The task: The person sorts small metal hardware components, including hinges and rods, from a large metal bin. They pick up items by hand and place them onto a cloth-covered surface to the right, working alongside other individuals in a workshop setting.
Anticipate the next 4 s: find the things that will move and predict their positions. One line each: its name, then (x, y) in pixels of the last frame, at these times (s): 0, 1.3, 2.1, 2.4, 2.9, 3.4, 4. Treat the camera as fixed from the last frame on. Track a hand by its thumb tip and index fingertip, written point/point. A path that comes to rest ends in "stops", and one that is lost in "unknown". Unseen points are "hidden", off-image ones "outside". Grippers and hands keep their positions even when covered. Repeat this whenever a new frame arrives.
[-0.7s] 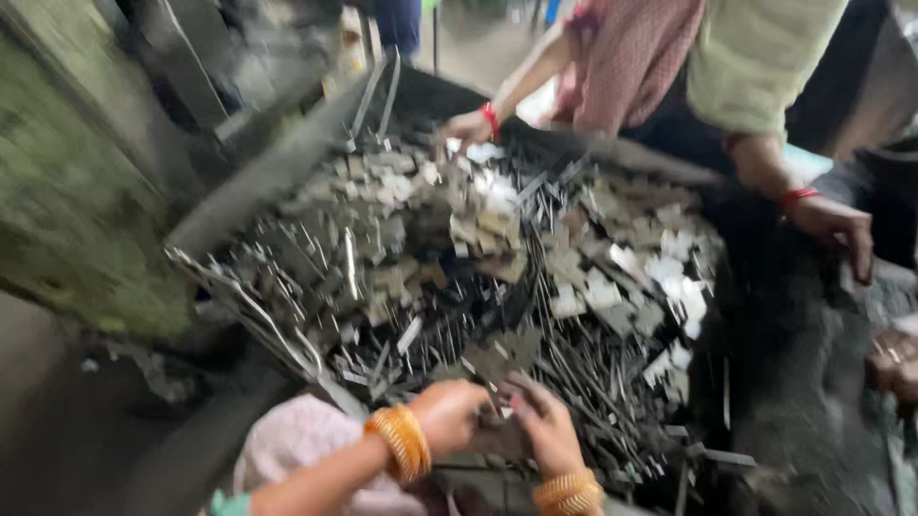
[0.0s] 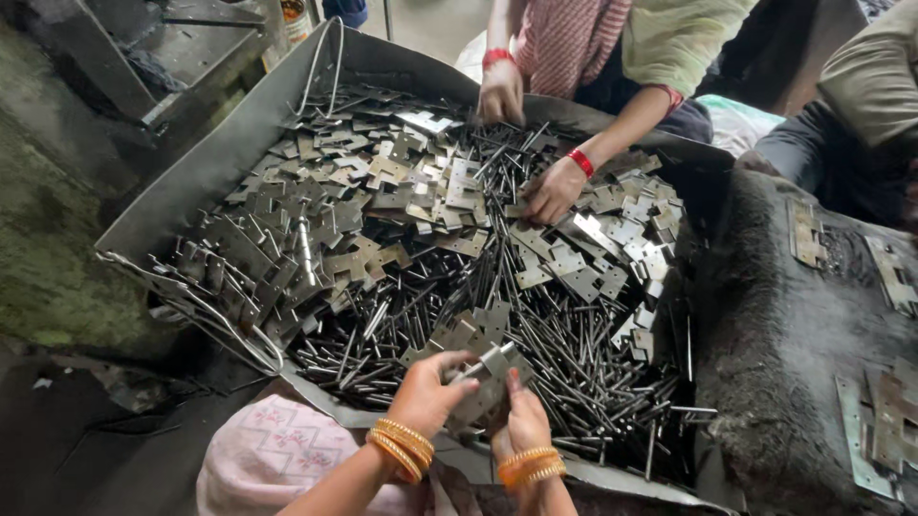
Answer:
steel butt hinge: (480, 387) (906, 405) stops
steel butt hinge: hidden (409, 343) (514, 376) (470, 393) (668, 388) (841, 351) (841, 351)
thin steel hinge pin: hidden (567, 309) (512, 363) hidden hidden hidden hidden
left hand: (476, 387)/(472, 360) (395, 347)/(391, 339) (503, 385)/(492, 369) (453, 389)/(456, 379) (357, 283)/(353, 292) (465, 333)/(467, 334) (476, 296)/(474, 295)
right hand: (516, 371)/(494, 367) (553, 317)/(557, 315) (542, 356)/(517, 340) (479, 399)/(482, 371) (658, 415)/(666, 395) (650, 362)/(663, 346) (518, 378)/(518, 373)

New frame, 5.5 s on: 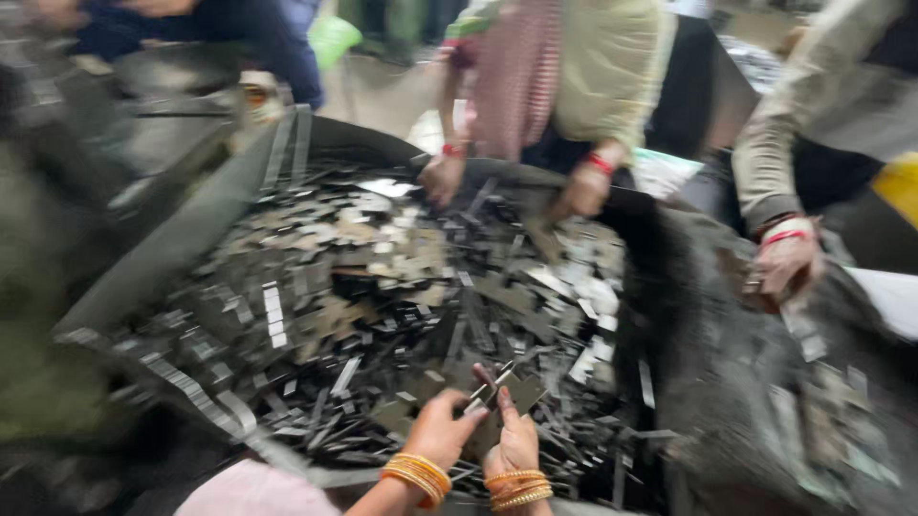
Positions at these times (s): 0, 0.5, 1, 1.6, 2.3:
steel butt hinge: (499, 398) (476, 420) (776, 397) (770, 390) (770, 390)
notched steel hinge leaves: hidden hidden (306, 330) (400, 369) (391, 373)
left hand: (486, 401)/(475, 387) (385, 351)/(373, 354) (315, 355)/(312, 343) (375, 355)/(370, 351) (484, 423)/(482, 409)
right hand: (508, 390)/(490, 378) (493, 440)/(497, 425) (772, 408)/(788, 406) (493, 440)/(486, 424) (564, 368)/(553, 364)

